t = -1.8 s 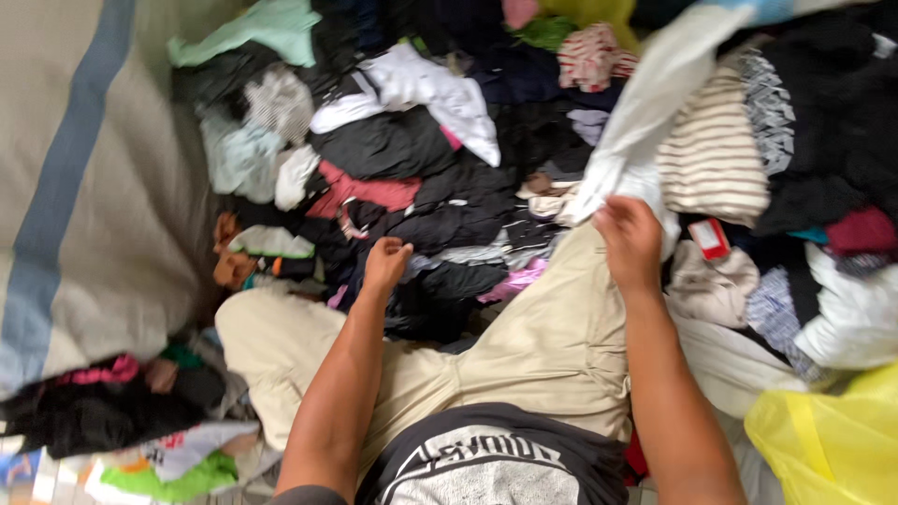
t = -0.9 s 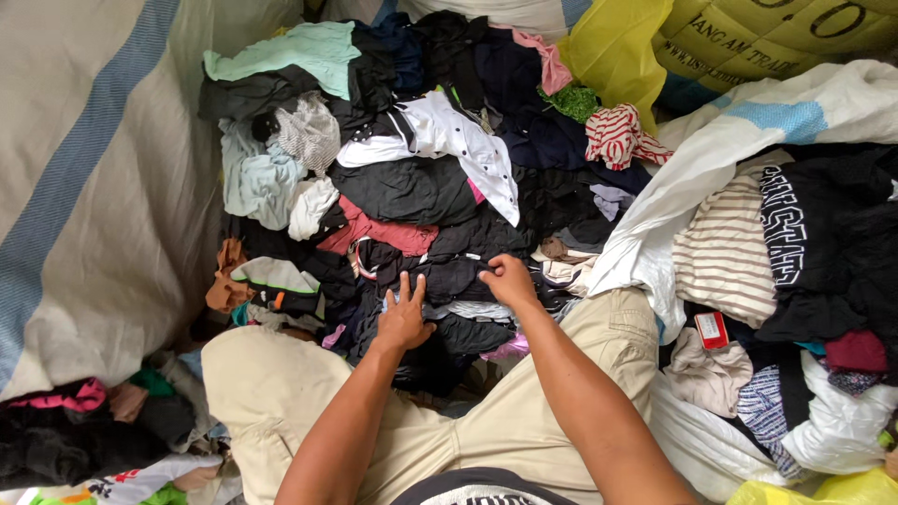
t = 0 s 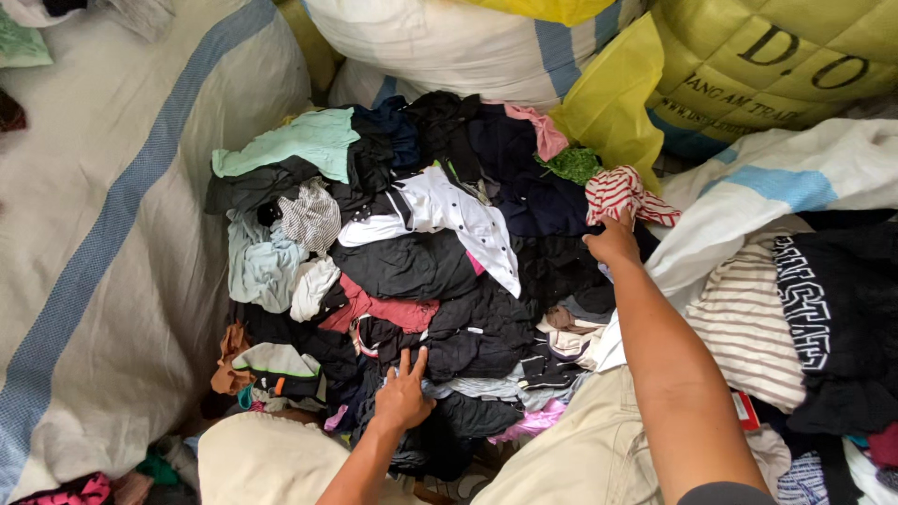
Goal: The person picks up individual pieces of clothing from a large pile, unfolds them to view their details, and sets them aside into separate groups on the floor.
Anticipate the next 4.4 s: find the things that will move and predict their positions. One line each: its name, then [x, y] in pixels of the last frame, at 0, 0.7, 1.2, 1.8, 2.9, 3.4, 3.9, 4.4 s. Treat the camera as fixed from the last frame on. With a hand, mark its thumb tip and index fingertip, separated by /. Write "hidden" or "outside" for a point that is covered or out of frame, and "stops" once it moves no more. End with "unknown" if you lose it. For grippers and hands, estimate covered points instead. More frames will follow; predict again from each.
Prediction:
red and white striped garment: [623, 198] [541, 267] [528, 301] [457, 365] [430, 450] [444, 429] [442, 422] [434, 465]
left hand: [435, 402]/[423, 348] [450, 401]/[415, 336] [422, 378]/[421, 380] [425, 377]/[416, 356] [439, 388]/[436, 386] [430, 392]/[429, 373] [401, 370]/[394, 372] [462, 410]/[465, 388]
right hand: [583, 235]/[602, 217] [436, 391]/[428, 363] [475, 347]/[474, 353] [421, 421]/[421, 405] [435, 412]/[442, 409] [484, 362]/[482, 363] [506, 349]/[498, 347] [447, 400]/[436, 392]

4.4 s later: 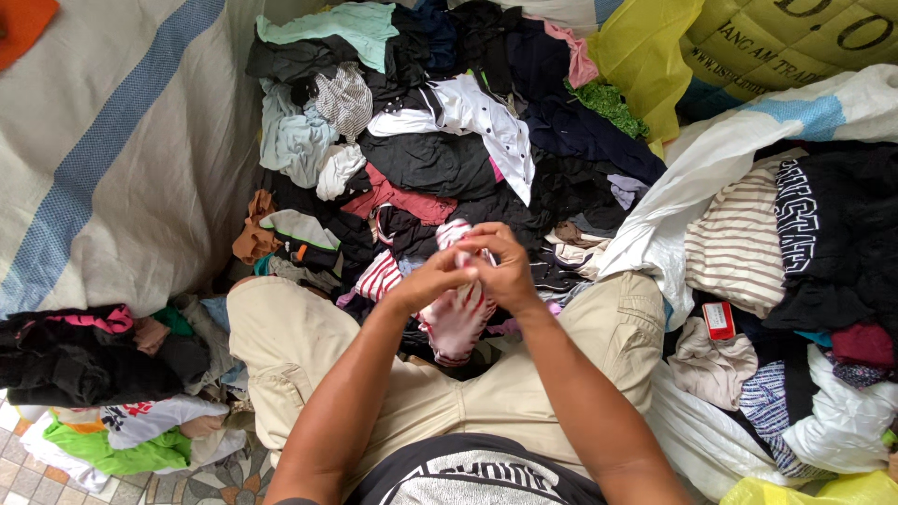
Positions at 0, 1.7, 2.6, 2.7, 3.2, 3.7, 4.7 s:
red and white striped garment: [452, 302] outside [438, 181] [441, 181] [440, 183] [446, 195] [447, 200]
left hand: [475, 275]/[480, 259] outside [356, 278]/[353, 264] [356, 279]/[358, 273] [356, 278]/[356, 273] [371, 306]/[368, 307] [381, 261]/[375, 237]

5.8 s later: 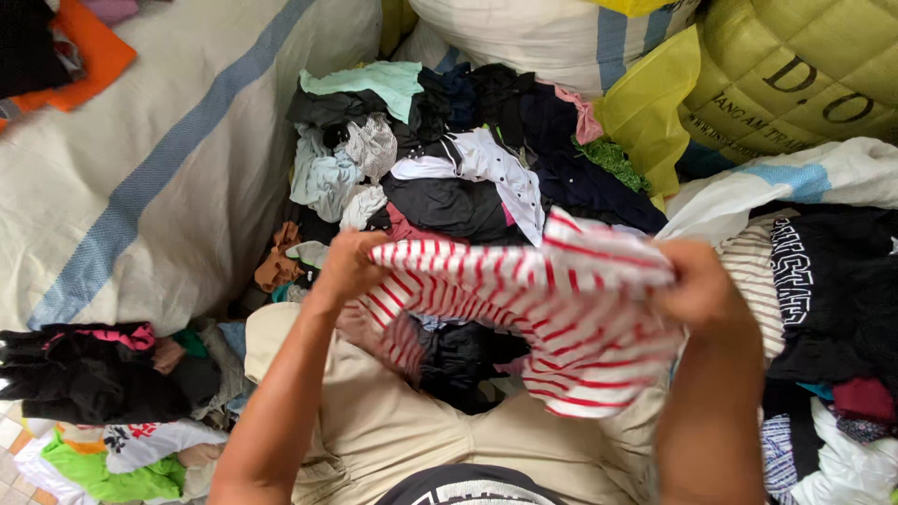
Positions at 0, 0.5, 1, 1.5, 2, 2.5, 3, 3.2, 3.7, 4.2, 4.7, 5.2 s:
red and white striped garment: [526, 302] [454, 138] [454, 223] [447, 186] [500, 220] [495, 228] [472, 214] [473, 217] [473, 219] [460, 244] [486, 243] [503, 262]
left hand: [387, 258]/[389, 252] [301, 172]/[314, 179] [374, 303]/[377, 297] [306, 149]/[317, 145] [384, 317]/[386, 315] [382, 348]/[384, 348] [369, 297]/[365, 289] [384, 276]/[373, 246] [401, 270]/[391, 260] [379, 278]/[380, 272] [394, 319]/[392, 312] [411, 324]/[379, 297]
right hand: [642, 293]/[634, 279] [734, 124]/[729, 101] [616, 274]/[610, 259] [611, 163]/[611, 167] [668, 264]/[673, 250] [690, 243]/[702, 228] [524, 238]/[529, 215] [495, 267]/[505, 247] [443, 207]/[434, 197] [473, 154]/[473, 142] [585, 231]/[595, 219] [460, 308]/[466, 290]

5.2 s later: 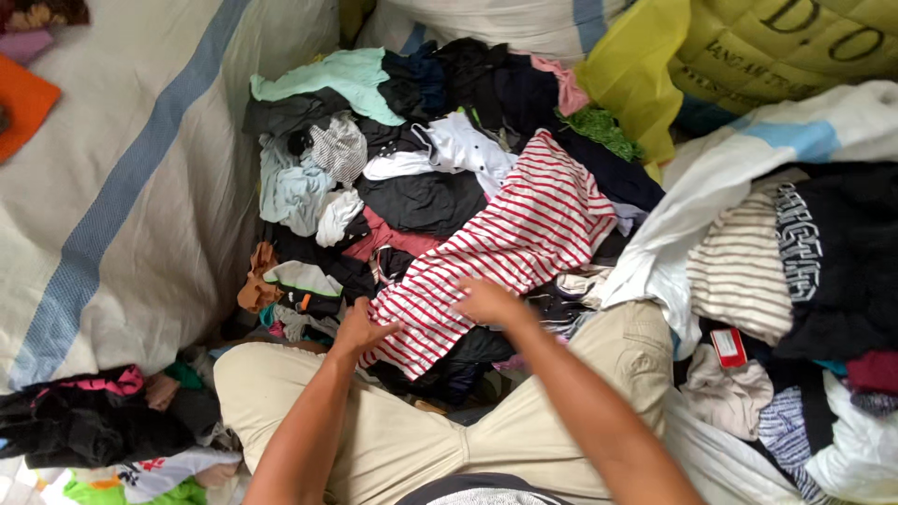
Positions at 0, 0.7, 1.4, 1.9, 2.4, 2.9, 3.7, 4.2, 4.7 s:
red and white striped garment: [494, 252] [505, 258] [526, 234] [521, 238] [480, 278] [486, 274] [450, 302] [445, 309] [324, 343]
left hand: [405, 327]/[371, 301] [394, 323]/[395, 335] [405, 306]/[404, 302] [418, 329]/[422, 281] [443, 313]/[435, 285] [430, 313]/[419, 284] [444, 326]/[439, 317] [454, 289]/[439, 270] [309, 303]/[315, 284]
right hand: [453, 307]/[458, 286] [386, 374]/[386, 321] [487, 275]/[506, 258] [458, 298]/[452, 293] [492, 301]/[487, 290] [466, 327]/[450, 292] [456, 297]/[474, 273] [458, 292]/[466, 270] [369, 314]/[368, 300]

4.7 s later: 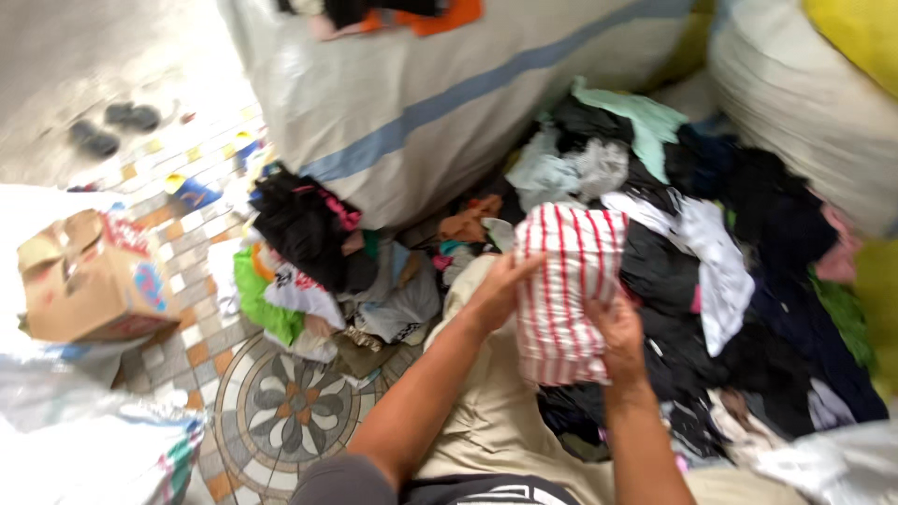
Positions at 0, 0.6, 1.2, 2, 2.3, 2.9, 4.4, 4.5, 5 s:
red and white striped garment: [567, 290] [295, 237] [310, 216] [310, 212] [315, 215] [347, 232] stops
navy shirt with red logo: [800, 323] [800, 323] [800, 323] [800, 323] [800, 323] [800, 323] [841, 360] [852, 358] [738, 323]
left hand: [549, 256]/[548, 247] [284, 234]/[260, 229] [358, 222]/[310, 191] [361, 214]/[310, 193] [363, 220]/[309, 193] [440, 279]/[429, 235] [506, 289]/[503, 284] [503, 294]/[500, 290] [554, 308]/[518, 304]
right hand: [579, 298]/[582, 288] [427, 333]/[425, 307] [403, 324]/[399, 307] [516, 313]/[516, 301] [572, 414]/[589, 366] [568, 400]/[592, 363] [783, 353]/[781, 344] [784, 335]/[778, 327] [593, 340]/[585, 342]

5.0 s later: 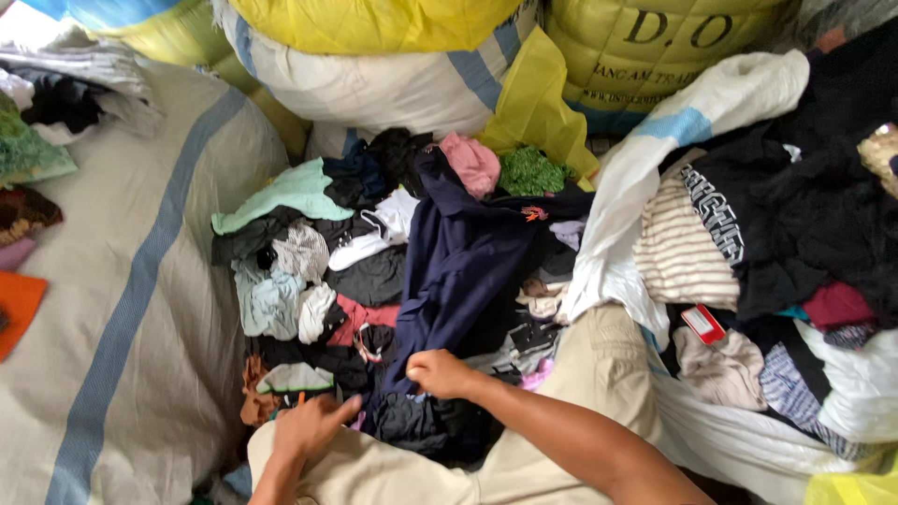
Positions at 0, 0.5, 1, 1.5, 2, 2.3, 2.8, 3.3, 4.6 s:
navy shirt with red logo: [460, 267] [459, 313] [442, 350] [445, 349] [439, 362] [433, 351] [429, 361] [438, 360] [421, 363]
left hand: [359, 400]/[343, 423] [406, 385]/[403, 389] [393, 408]/[375, 388] [405, 361]/[401, 354] [379, 357]/[388, 357] [375, 359]/[375, 365] [397, 390]/[388, 402] [404, 402]/[392, 405] [378, 337]/[356, 311]
right hand: [413, 377]/[413, 383] [437, 415]/[435, 416] [472, 323]/[465, 304] [425, 381]/[420, 377] [477, 327]/[474, 324] [493, 299]/[493, 303] [457, 342]/[471, 326] [502, 301]/[497, 303] [484, 317]/[470, 272]

